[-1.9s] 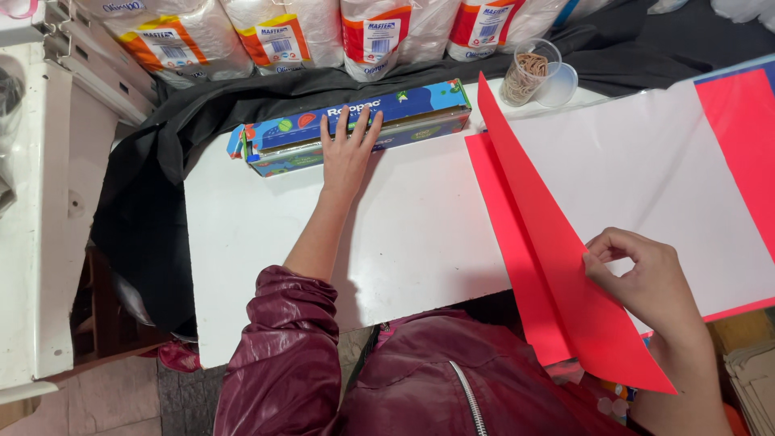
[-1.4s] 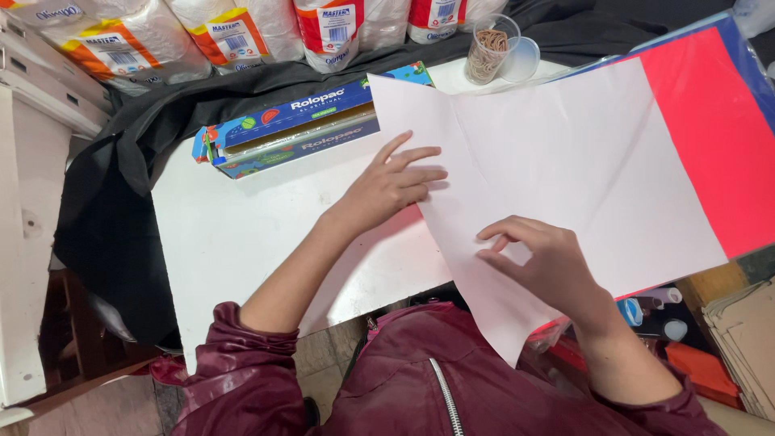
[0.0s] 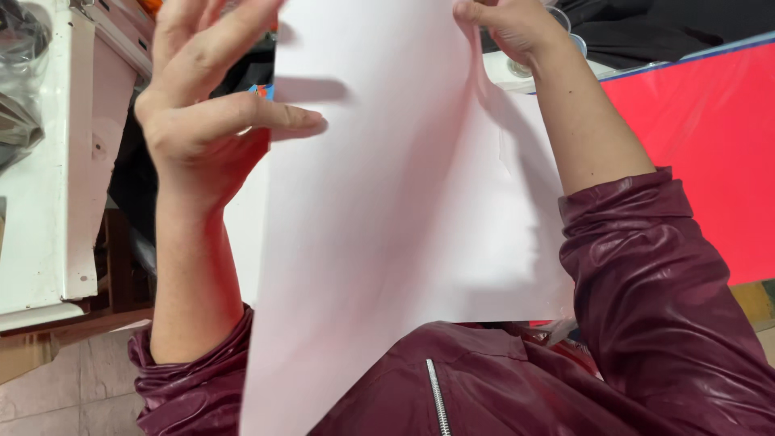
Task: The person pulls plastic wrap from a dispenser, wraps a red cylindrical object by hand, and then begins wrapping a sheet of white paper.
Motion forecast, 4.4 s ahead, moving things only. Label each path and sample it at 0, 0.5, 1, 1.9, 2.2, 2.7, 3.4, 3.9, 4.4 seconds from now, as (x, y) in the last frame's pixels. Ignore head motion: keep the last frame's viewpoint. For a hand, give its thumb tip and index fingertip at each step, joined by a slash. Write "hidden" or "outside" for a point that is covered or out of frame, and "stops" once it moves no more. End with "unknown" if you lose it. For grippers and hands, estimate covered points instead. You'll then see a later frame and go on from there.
red poster sheet with white back: (394, 176) (338, 100) (382, 115) (378, 127) (377, 129) (381, 138) (382, 147) (381, 143) (381, 140)
left hand: (317, 99)/(309, 107) (332, 274)/(313, 220) (278, 215)/(276, 211) (276, 220)/(275, 216) (287, 217)/(257, 199) (423, 264)/(426, 261) (331, 288)/(335, 280) (310, 268)/(302, 265) (355, 268)/(350, 253)

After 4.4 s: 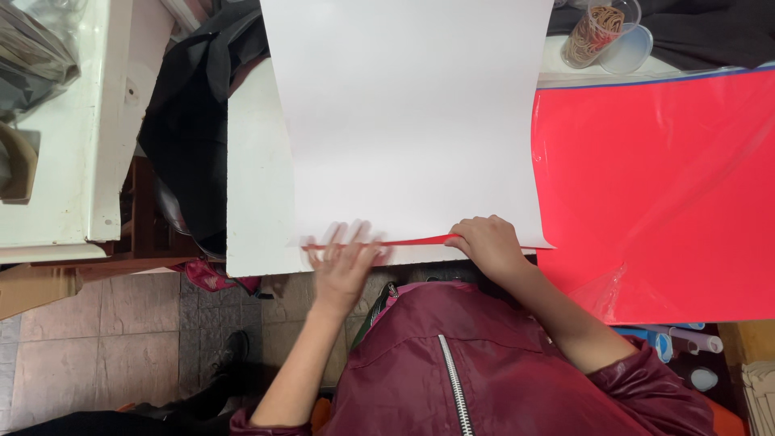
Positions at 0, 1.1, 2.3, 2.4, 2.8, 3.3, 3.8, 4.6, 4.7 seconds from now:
left hand: (369, 245)/(366, 229) (409, 231)/(394, 237) (421, 238)/(422, 228) (419, 234)/(419, 229) (414, 234)/(411, 232) (387, 229)/(367, 223) (383, 217)/(359, 213) (431, 222)/(420, 202) (433, 221)/(419, 203)
right hand: (444, 237)/(456, 242) (504, 228)/(511, 237) (438, 215)/(455, 232) (439, 216)/(455, 230) (443, 242)/(444, 228) (449, 225)/(466, 221) (453, 197)/(473, 217) (440, 220)/(450, 205) (440, 219)/(452, 205)

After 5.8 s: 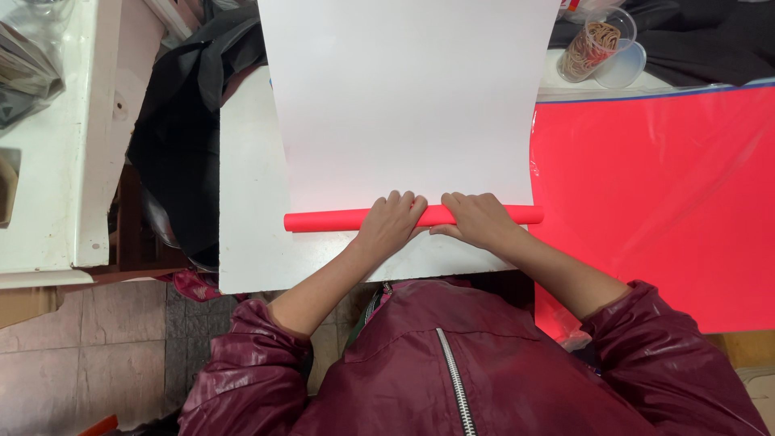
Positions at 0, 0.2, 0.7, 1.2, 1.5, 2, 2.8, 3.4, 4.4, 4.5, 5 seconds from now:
left hand: (423, 232)/(416, 209) (419, 229)/(413, 208) (417, 230)/(401, 208) (419, 223)/(403, 205) (422, 220)/(405, 200) (425, 216)/(407, 192) (419, 214)/(419, 196) (411, 205)/(409, 187) (417, 207)/(405, 183) (411, 209)/(405, 185) (405, 213)/(404, 197)
right hand: (434, 235)/(451, 212) (434, 233)/(448, 207) (433, 229)/(449, 206) (437, 222)/(451, 202) (433, 210)/(449, 200) (445, 209)/(447, 187) (438, 202)/(438, 177) (444, 206)/(449, 186) (439, 201)/(442, 176) (439, 199)/(446, 183) (449, 207)/(457, 185)

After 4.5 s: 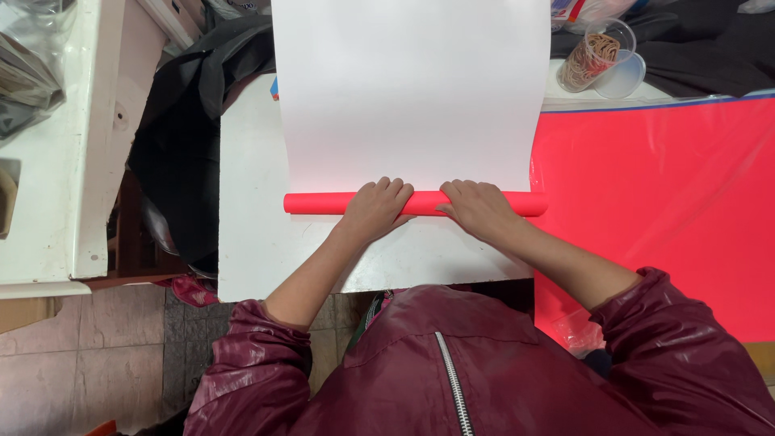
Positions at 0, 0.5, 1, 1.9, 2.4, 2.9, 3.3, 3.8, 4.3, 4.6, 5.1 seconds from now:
red poster sheet with white back: (411, 119) (401, 129) (398, 139) (401, 150) (404, 155) (405, 163) (403, 169) (404, 176) (409, 178) (412, 183) (413, 190)
left hand: (411, 217)/(404, 192) (405, 221)/(404, 205) (398, 218)/(405, 198) (399, 220)/(406, 205) (377, 226)/(379, 210) (366, 222)/(366, 211) (367, 223)/(368, 210) (363, 218)/(372, 202) (368, 215)/(376, 199) stops
right hand: (439, 207)/(446, 191) (449, 215)/(456, 193) (455, 211)/(449, 188) (457, 215)/(460, 199) (467, 210)/(468, 190) (474, 218)/(473, 196) (480, 221)/(475, 207) (486, 228)/(482, 217) (481, 214)/(482, 197) (486, 204)/(479, 181) (487, 207)/(479, 188)

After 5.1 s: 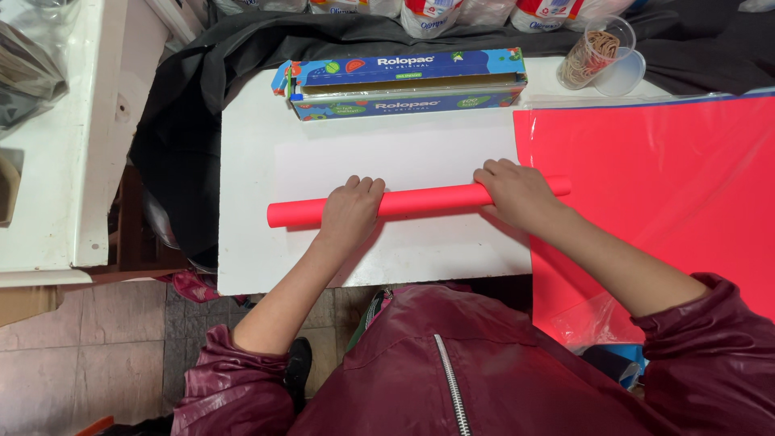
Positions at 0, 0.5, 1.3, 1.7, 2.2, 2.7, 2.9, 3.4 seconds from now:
red poster sheet with white back: (414, 188) (417, 194) (416, 198) (415, 196) (414, 197) (416, 207) stops
left hand: (369, 208)/(375, 197) (369, 204)/(371, 191) (370, 204)/(374, 189) (369, 206)/(374, 188) (377, 209)/(378, 188) (392, 230)/(384, 205) (390, 227)/(381, 206) (395, 236)/(385, 213)
right hand: (488, 205)/(479, 186) (487, 210)/(482, 188) (486, 211)/(483, 193) (484, 213)/(482, 189) (481, 220)/(478, 198) (478, 226)/(476, 192) (478, 228)/(474, 194) (478, 219)/(475, 186)

